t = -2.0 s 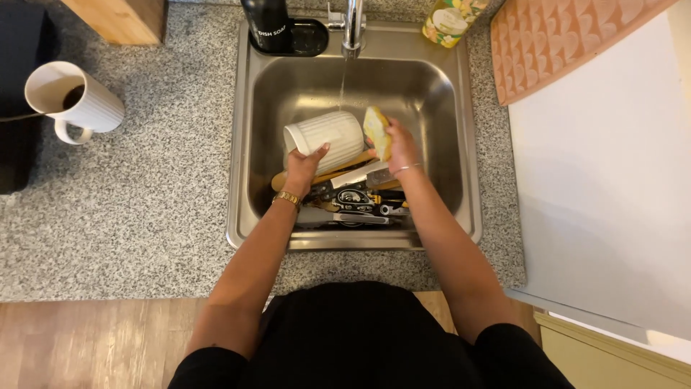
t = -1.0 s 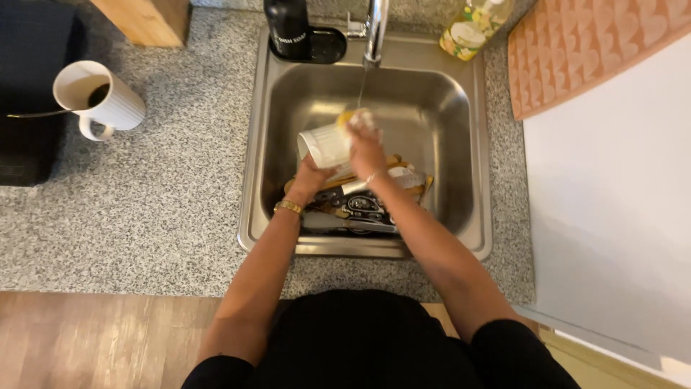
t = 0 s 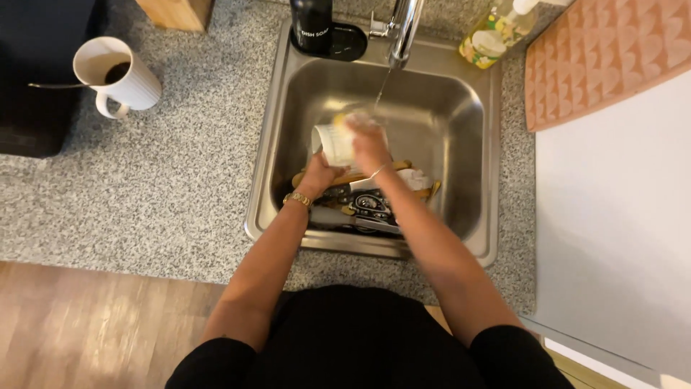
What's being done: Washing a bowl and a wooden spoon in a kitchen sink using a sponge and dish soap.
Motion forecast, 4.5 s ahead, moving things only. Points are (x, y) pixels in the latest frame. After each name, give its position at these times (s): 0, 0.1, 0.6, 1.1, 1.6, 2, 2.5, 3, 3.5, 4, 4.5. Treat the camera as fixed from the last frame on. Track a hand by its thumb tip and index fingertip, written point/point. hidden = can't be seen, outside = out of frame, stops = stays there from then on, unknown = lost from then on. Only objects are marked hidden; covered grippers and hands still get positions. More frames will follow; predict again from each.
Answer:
yellow sponge: (352, 121) (373, 118) (369, 119) (336, 134) (352, 129) (383, 132) (351, 125) (357, 121) (377, 120) (351, 127) (364, 124)
left hand: (350, 173)/(345, 153) (351, 171)/(345, 152) (356, 172)/(348, 153) (353, 173)/(347, 153) (352, 175)/(347, 156) (341, 132)/(335, 140) (352, 164)/(346, 152) stops
right hand: (356, 136)/(344, 119) (374, 128)/(364, 112) (365, 136)/(358, 118) (340, 154)/(327, 136) (354, 145)/(343, 130) (383, 131)/(386, 116) (347, 154)/(343, 129) (359, 140)/(346, 124) (377, 131)/(368, 117) (352, 150)/(339, 133) (368, 141)/(356, 130)

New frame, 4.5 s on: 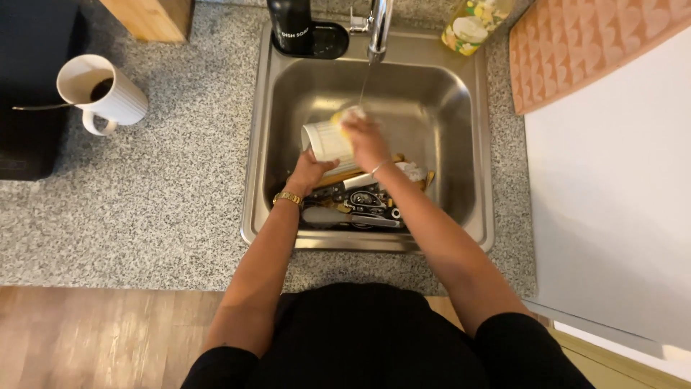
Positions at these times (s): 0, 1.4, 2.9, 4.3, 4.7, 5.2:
yellow sponge: (348, 119) (362, 125) (378, 123) (384, 127) stops
chrome faucet handle: (357, 23) (357, 23) (357, 23) (351, 11) stops
left hand: (340, 165)/(334, 145) (346, 135)/(335, 150) (340, 163)/(335, 147) stops
right hand: (353, 135)/(340, 125) (365, 127)/(363, 112) (377, 122)/(372, 115) (345, 4)/outside (343, 15)/(345, 6) (348, 14)/(350, 3)

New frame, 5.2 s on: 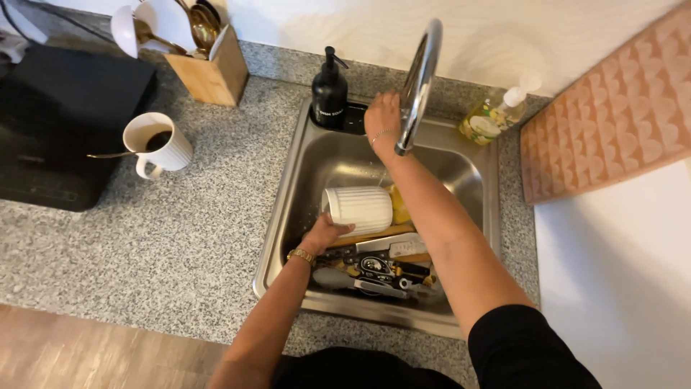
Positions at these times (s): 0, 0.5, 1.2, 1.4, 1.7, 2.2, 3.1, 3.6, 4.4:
yellow sponge: (399, 204) (399, 204) (400, 198) (402, 199) (387, 194) (376, 186) (385, 195) (386, 200) (352, 190)
right hand: (378, 105)/(381, 97) (380, 116)/(381, 114) (402, 218)/(400, 205) (409, 209)/(409, 193) (393, 206)/(390, 188) (376, 187)/(373, 180) (387, 196)/(386, 184) (385, 203)/(383, 192) (353, 193)/(346, 187)

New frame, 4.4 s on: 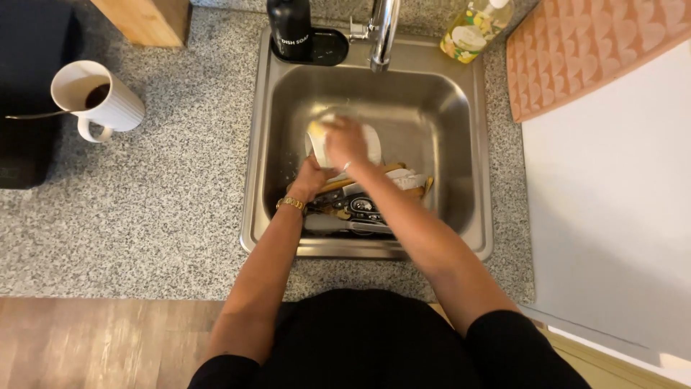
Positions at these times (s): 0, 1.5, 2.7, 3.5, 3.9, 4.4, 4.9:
white ribbed ceramic bowl: (344, 147) (338, 149) (350, 152) (319, 128) (327, 132) (319, 131) (341, 163)
yellow sponge: (323, 129) (338, 142) (389, 140) (355, 151) (369, 141) (362, 145) (358, 174)
left hand: (339, 174)/(335, 156) (342, 175)/(338, 159) (340, 166)/(338, 160) (326, 157)/(325, 153) (316, 116)/(321, 112) (298, 120)/(301, 111) (324, 143)/(343, 131)
right hand: (326, 135)/(318, 129) (334, 156)/(335, 142) (388, 138)/(388, 134) (350, 137)/(355, 137) (366, 131)/(366, 127) (352, 143)/(353, 132) (356, 184)/(354, 175)

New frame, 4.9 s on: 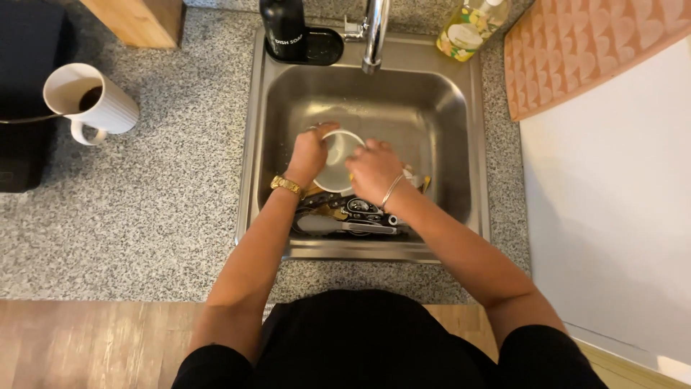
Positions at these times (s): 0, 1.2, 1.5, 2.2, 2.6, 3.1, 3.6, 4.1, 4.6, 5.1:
white ribbed ceramic bowl: (338, 160) (341, 159) (341, 160) (340, 155) (327, 137) (344, 153) (342, 159) (341, 157) (354, 146) (356, 158)
yellow sponge: (355, 171) hidden hidden (336, 171) hidden hidden hidden (343, 167) hidden hidden
left hand: (321, 140)/(340, 128) (327, 140)/(344, 130) (325, 140)/(346, 132) (317, 136)/(339, 123) (303, 135)/(304, 122) (347, 136)/(343, 132) (342, 139)/(364, 135) (333, 132)/(356, 127) (334, 129)/(354, 115) (354, 136)/(371, 130)
right hand: (354, 181)/(351, 172) (321, 152)/(325, 152) (319, 161)/(323, 158) (339, 186)/(333, 180) (329, 167)/(323, 169) (339, 167)/(338, 166) (337, 149)/(330, 146) (336, 191)/(333, 181) (325, 172)/(332, 166) (338, 161)/(340, 153)

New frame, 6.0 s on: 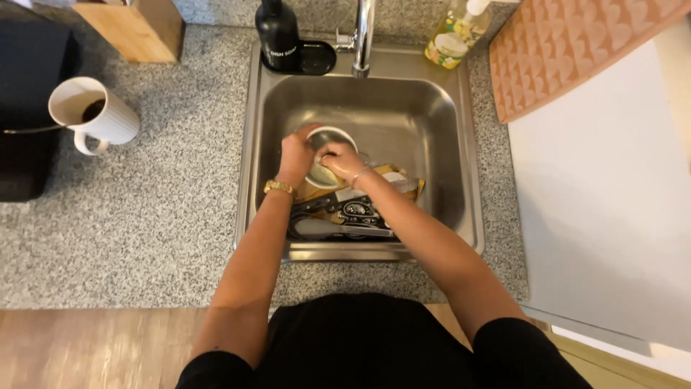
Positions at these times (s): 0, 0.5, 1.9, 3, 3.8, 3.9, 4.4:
white ribbed ceramic bowl: (329, 157) (331, 157) (332, 159) (335, 153) (317, 138) (317, 136) (320, 142)
yellow sponge: (329, 170) hidden (327, 146) (332, 170) (333, 137) (329, 138) (336, 139)
left hand: (305, 140)/(323, 127) (310, 141)/(325, 127) (307, 144)/(324, 127) (308, 139)/(329, 122) (303, 130)/(295, 107) (302, 133)/(290, 111) (299, 131)/(303, 116)
right hand: (320, 163)/(315, 158) (321, 164)/(318, 160) (304, 160)/(305, 151) (330, 184)/(331, 184) (328, 154)/(326, 152) (321, 153)/(316, 148) (337, 153)/(334, 150)

